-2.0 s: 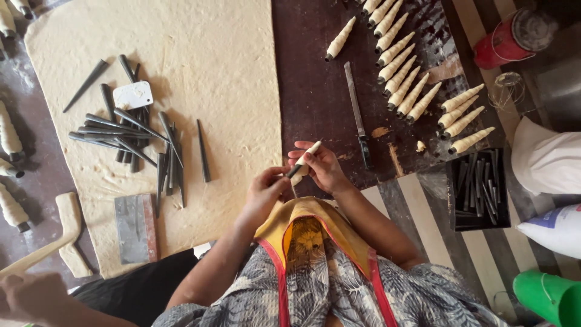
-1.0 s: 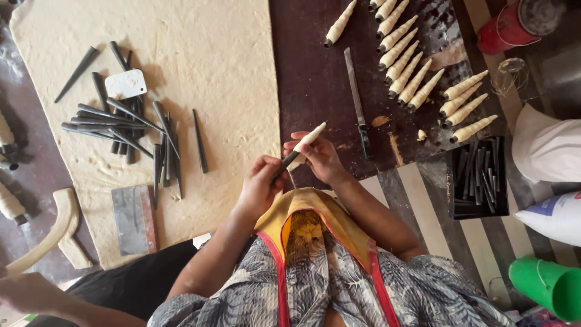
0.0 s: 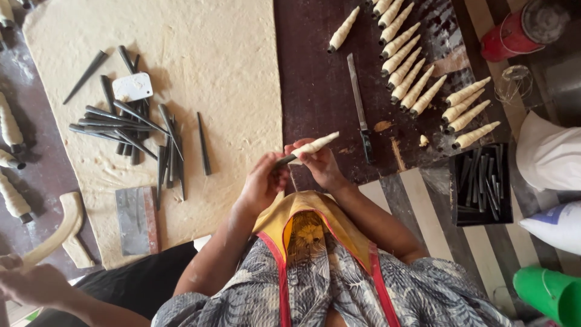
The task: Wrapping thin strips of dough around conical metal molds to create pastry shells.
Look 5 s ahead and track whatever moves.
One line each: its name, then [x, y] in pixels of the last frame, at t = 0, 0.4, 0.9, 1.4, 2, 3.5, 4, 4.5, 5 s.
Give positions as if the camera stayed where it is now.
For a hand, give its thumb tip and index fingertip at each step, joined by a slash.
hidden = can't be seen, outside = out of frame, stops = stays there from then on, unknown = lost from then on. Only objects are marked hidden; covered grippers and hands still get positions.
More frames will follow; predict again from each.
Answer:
dough-wrapped cone mold: [307, 149] [313, 142] [316, 145] [320, 146] [322, 140] [318, 134] [317, 135] [311, 128] [301, 132]
left hand: [272, 159]/[277, 160] [277, 156]/[278, 161] [274, 155]/[278, 159] [277, 157]/[281, 157] [281, 158]/[283, 157] [288, 159]/[285, 158] [286, 158]/[282, 156] [284, 160]/[281, 157] [285, 164]/[272, 156]
right hand: [302, 156]/[296, 146] [303, 156]/[297, 144] [303, 154]/[298, 141] [304, 156]/[299, 142] [303, 155]/[297, 143] [301, 154]/[296, 141] [297, 157]/[293, 143] [295, 156]/[291, 144] [288, 159]/[287, 154]

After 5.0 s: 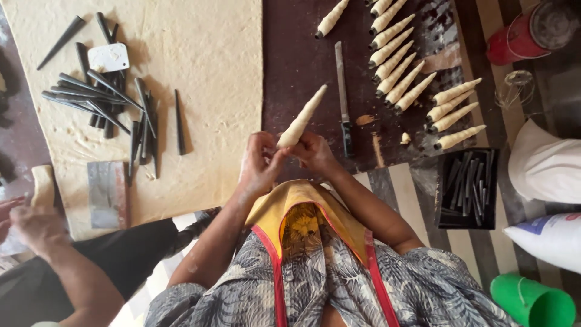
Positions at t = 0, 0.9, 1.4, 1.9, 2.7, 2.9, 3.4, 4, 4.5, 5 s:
dough-wrapped cone mold: [300, 121] [267, 125] [292, 114] [300, 67] [318, 13] stops
metal dough scraper with wooden handle: [108, 194] [108, 194] [108, 194] [108, 194] [108, 194] [108, 194] outside outside outside outside
small dough scrap: hidden [289, 150] [287, 152] [284, 155] [284, 155] [280, 154] hidden hidden [288, 131] [288, 131]
left hand: [285, 150]/[272, 141] [263, 142]/[254, 135] [290, 132]/[277, 114] [293, 87]/[288, 73] [258, 137]/[253, 124] [215, 163]/[206, 157] [85, 196]/[67, 192] [82, 186]/[62, 179] outside outside
right hand: [288, 146]/[287, 141] [291, 155]/[282, 142] [288, 139]/[282, 136] [301, 119]/[306, 100] [309, 138]/[306, 131] [298, 145]/[294, 140] [258, 154]/[258, 144] [238, 131]/[242, 121] outside outside

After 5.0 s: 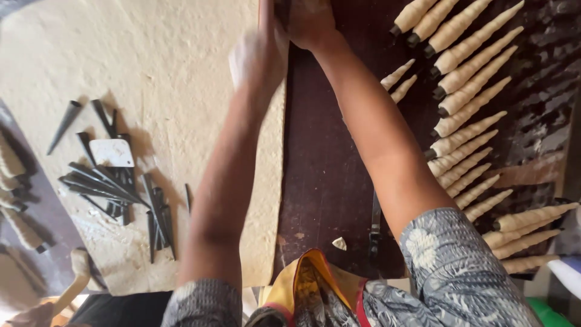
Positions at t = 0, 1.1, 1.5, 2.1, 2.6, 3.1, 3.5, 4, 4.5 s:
metal dough scraper with wooden handle: [273, 14] outside outside outside outside [269, 46] [277, 33] [255, 203] outside
long dough strip: hidden [266, 254] [266, 254] [271, 211] [299, 166] stops
left hand: [279, 27]/outside outside/[245, 306] outside/[245, 308] outside [234, 313]/[201, 295] [264, 73]/[246, 17] [276, 61]/[261, 9] [258, 208]/[244, 169] [260, 322]/[248, 292]
right hand: [277, 20]/[288, 0] [266, 203]/[263, 181] [260, 299]/[258, 278] [275, 286]/[277, 284] [289, 293]/[287, 289] [293, 88]/[298, 62] [272, 27]/outside [263, 161]/[261, 140] [264, 197]/[263, 175]

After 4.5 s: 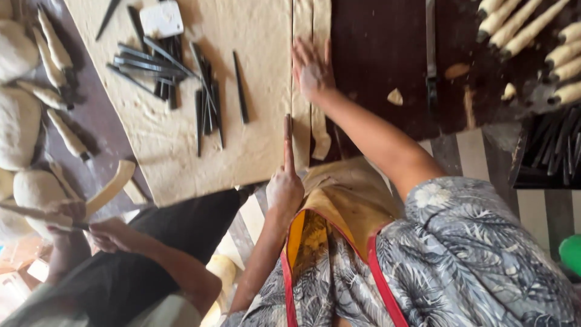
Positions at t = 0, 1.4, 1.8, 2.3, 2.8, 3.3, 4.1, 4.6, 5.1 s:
metal dough scraper with wooden handle: [288, 141] [267, 197] [264, 85] outside [281, 41] [267, 71] [276, 182] [271, 189] [197, 154]
left hand: [291, 174]/[280, 138] [274, 233]/[249, 209] [273, 112]/[244, 79] outside [289, 66]/[279, 38] [271, 114]/[255, 74] [281, 210]/[267, 173] [269, 219]/[242, 196] [201, 174]/[180, 174]
right hand: [294, 68]/[293, 43] [302, 192]/[302, 183] [318, 110]/[316, 107] outside outside [275, 65]/[270, 41] [285, 161]/[284, 138] [285, 162]/[287, 160] [300, 162]/[298, 159]

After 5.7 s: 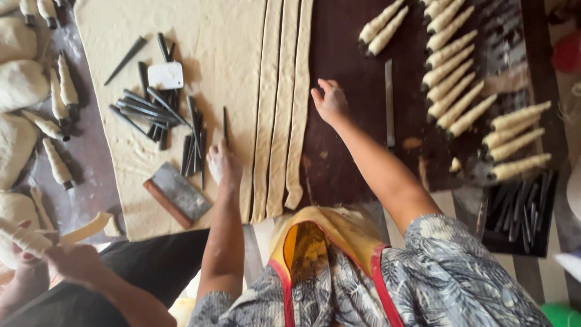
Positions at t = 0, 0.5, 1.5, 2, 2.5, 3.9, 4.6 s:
dark metal cone mold: [225, 129] [242, 156] [280, 185] [313, 181] [306, 188] [311, 197] [312, 200]
long dough strip: [300, 95] [300, 80] [307, 172] [305, 174] [309, 152] [304, 169] [308, 165]
left hand: [230, 152]/[223, 139] [251, 178]/[242, 166] [282, 202]/[280, 199] [311, 193]/[307, 190] [305, 198]/[307, 195] [292, 209]/[303, 206] [296, 210]/[301, 201]
right hand: [313, 88]/[318, 80] [302, 21]/[308, 20] [322, 158]/[326, 155] [310, 199]/[313, 165] [305, 199]/[301, 196] [330, 177]/[324, 163] [328, 184]/[320, 173]

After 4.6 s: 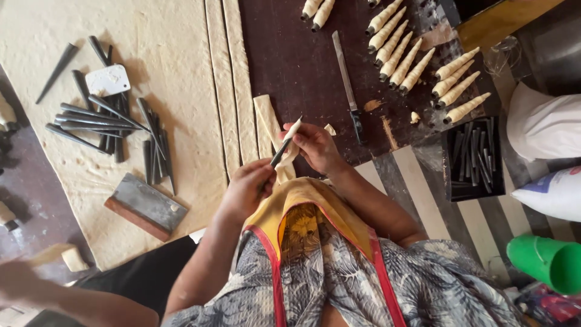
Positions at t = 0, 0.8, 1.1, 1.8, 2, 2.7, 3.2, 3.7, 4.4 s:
dark metal cone mold: [283, 148] [285, 149] [281, 156] [288, 141] [290, 138] [295, 138] [296, 136] [298, 135] [301, 134]
long dough strip: [275, 136] [274, 135] [273, 134] [281, 140] [281, 142] [285, 143] [287, 141] [289, 140] [295, 137]
left hand: [269, 167]/[273, 160] [273, 165]/[274, 156] [271, 161]/[274, 161] [269, 159]/[269, 155] [269, 159]/[268, 156] [264, 155]/[265, 152] [264, 152]/[264, 149] [261, 150]/[264, 146] [263, 147]/[266, 146]
right hand: [297, 136]/[288, 127] [292, 138]/[283, 129] [293, 137]/[283, 127] [291, 142]/[281, 133] [288, 143]/[278, 135] [285, 148]/[277, 137] stops

